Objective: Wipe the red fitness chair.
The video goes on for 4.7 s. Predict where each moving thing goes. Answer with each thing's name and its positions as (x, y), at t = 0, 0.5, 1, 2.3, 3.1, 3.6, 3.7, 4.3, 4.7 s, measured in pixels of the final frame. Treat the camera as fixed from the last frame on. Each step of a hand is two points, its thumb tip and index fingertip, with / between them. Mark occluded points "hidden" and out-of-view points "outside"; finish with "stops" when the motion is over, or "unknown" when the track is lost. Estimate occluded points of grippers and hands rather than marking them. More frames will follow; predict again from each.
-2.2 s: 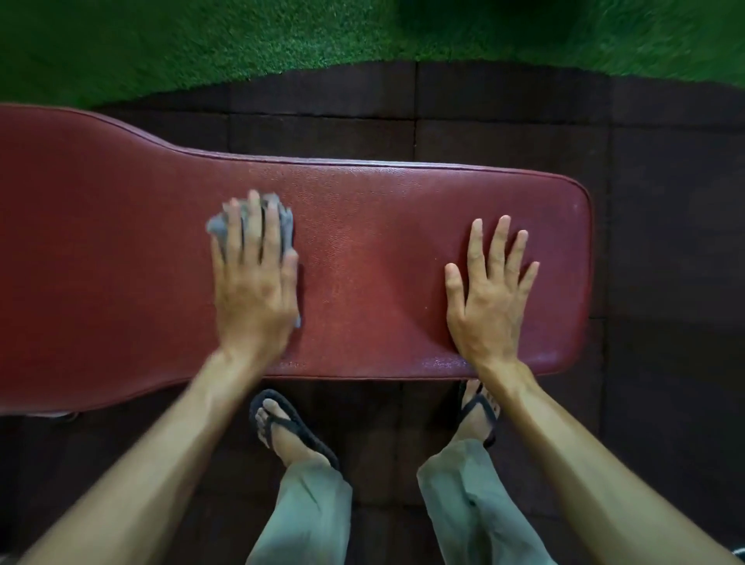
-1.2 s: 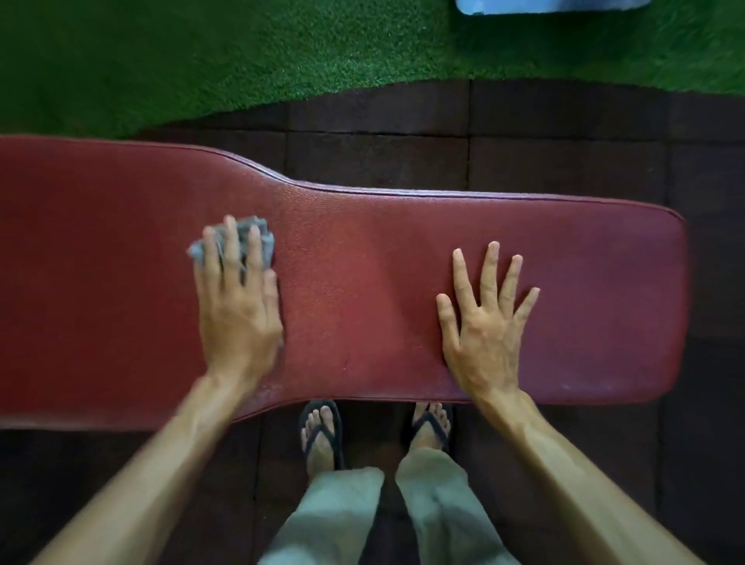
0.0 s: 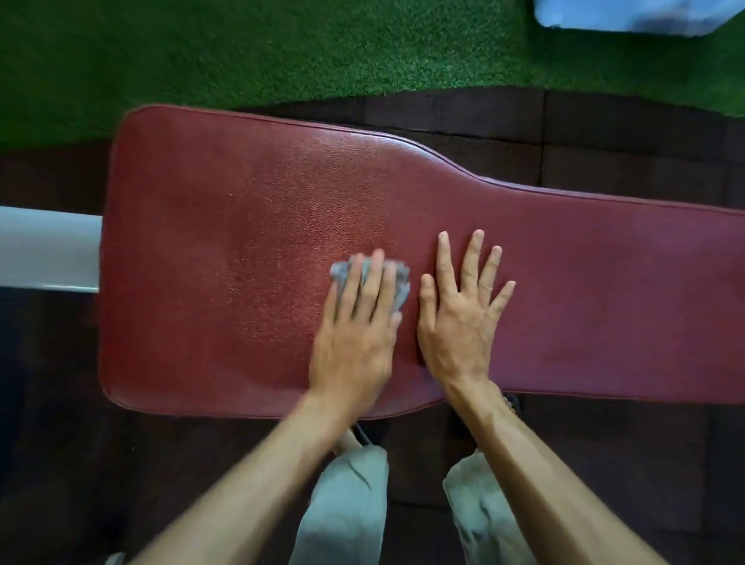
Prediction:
small grey rag: (368, 298) (315, 285) (361, 306) (560, 239) (684, 275) outside outside outside (719, 335)
left hand: (397, 313)/(391, 264) (344, 302)/(339, 251) (392, 331)/(386, 280) (580, 247)/(580, 204) (634, 275)/(625, 231) (603, 268)/(589, 222) stops
right hand: (429, 279)/(447, 237) (417, 279)/(443, 240) (432, 293)/(452, 251) (681, 308)/(695, 268) (717, 294)/(742, 251) outside outside (701, 246)/(734, 215) (696, 348)/(710, 311)

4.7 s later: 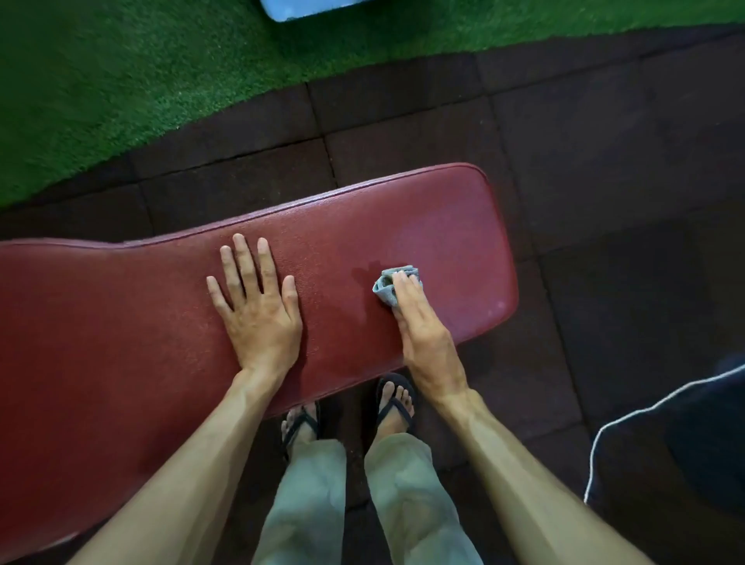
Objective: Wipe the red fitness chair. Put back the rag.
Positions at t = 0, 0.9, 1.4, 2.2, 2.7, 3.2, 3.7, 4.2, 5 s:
small grey rag: (403, 299) outside outside outside outside outside outside outside outside
left hand: (284, 282)/(254, 246) outside outside outside outside outside outside outside outside
right hand: (399, 315)/(397, 278) outside outside outside outside outside outside outside outside

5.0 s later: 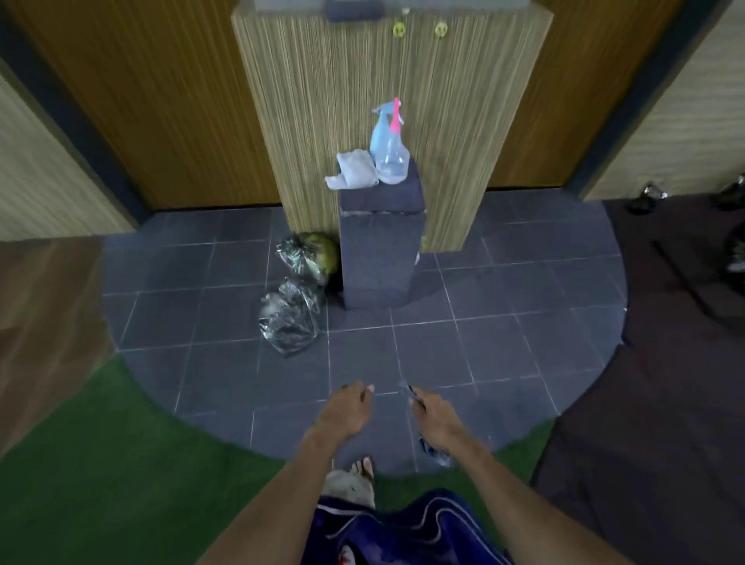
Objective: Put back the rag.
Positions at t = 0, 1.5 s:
small grey rag: (426, 429) (374, 173)
left hand: (369, 388)/(361, 405) (351, 194)/(341, 193)
right hand: (411, 391)/(404, 380) (379, 180)/(368, 170)

